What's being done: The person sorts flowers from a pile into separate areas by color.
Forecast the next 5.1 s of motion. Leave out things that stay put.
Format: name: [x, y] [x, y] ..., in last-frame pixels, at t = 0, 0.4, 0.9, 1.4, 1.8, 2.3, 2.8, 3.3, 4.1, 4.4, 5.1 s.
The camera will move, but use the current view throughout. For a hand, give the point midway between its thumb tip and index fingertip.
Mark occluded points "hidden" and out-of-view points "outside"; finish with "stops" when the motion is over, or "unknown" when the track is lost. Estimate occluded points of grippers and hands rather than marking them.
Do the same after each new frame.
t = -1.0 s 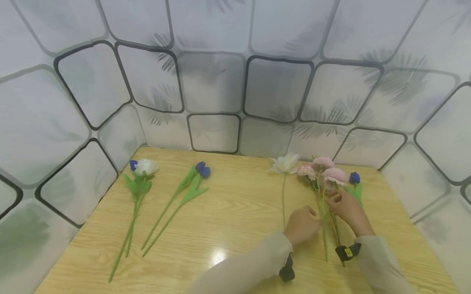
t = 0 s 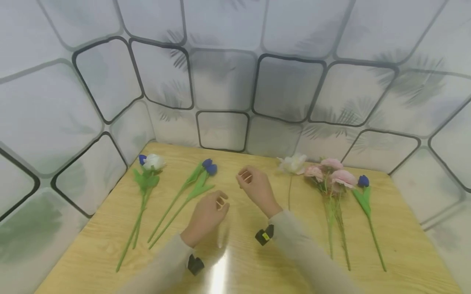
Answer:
white rose with green leaves: [144, 199] [144, 199] [144, 199] [145, 200] [149, 202] [164, 200] [169, 196] [202, 181] [271, 182] [277, 188] [279, 192]
left hand: [229, 201] [182, 201] [144, 217] [134, 227] [141, 227] [164, 223] [171, 222] [205, 208] [269, 205] [273, 210] [277, 216]
right hand: [237, 176] [194, 181] [169, 198] [161, 207] [161, 211] [164, 212] [169, 206] [203, 193] [270, 191] [276, 197] [280, 202]

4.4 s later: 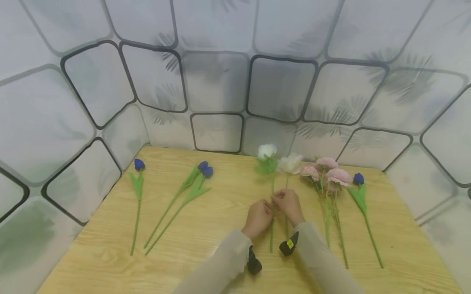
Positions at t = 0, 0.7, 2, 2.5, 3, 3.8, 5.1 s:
blue tulip: [178, 193] [178, 193] [178, 193] [178, 193] [178, 193] [176, 193] [219, 172]
left hand: [270, 211] [274, 217] [224, 202] [165, 207] [158, 219] [165, 223] [218, 203]
right hand: [273, 197] [277, 203] [244, 182] [192, 189] [175, 208] [170, 209] [217, 180]

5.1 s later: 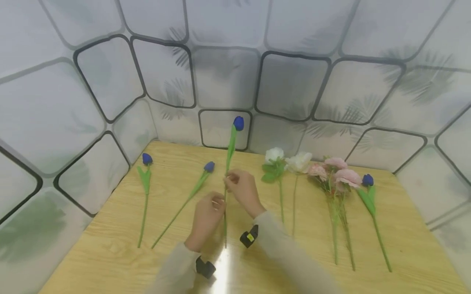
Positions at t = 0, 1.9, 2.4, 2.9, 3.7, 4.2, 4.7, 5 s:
blue tulip: [227, 170] [377, 213] [375, 216] stops
blue tulip: [188, 199] [188, 199] [188, 199] [188, 199] [188, 199] [188, 199] [193, 203] [197, 204]
right hand: [225, 177] [377, 214] [374, 218] [377, 204] [273, 176] [218, 190] [205, 206] [202, 210]

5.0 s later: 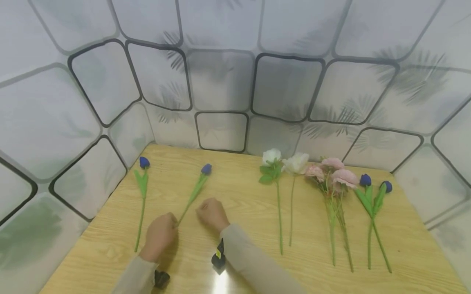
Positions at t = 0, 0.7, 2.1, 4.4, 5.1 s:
blue tulip: [188, 205] [201, 206] [301, 180] [374, 216] [374, 216]
left hand: [173, 226] [192, 230] [296, 207] unknown
right hand: [199, 213] [198, 213] [299, 185] [384, 215] [311, 167]

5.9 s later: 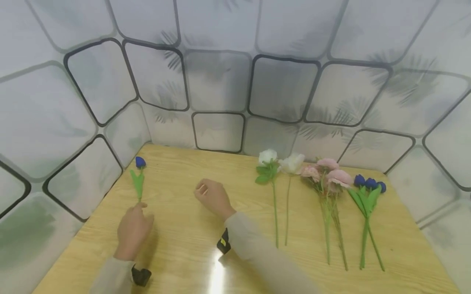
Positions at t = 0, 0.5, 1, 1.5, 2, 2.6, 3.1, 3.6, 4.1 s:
blue tulip: [140, 198] [141, 198] [148, 201] [168, 206] [182, 204] [208, 182] [257, 168] [315, 172] hidden
left hand: [149, 210] [139, 217] [147, 224] [170, 229] [183, 227] [208, 210] [255, 203] [305, 208] unknown
right hand: [197, 190] [185, 204] [179, 210] [173, 216] [182, 211] [208, 193] [255, 184] [310, 184] unknown

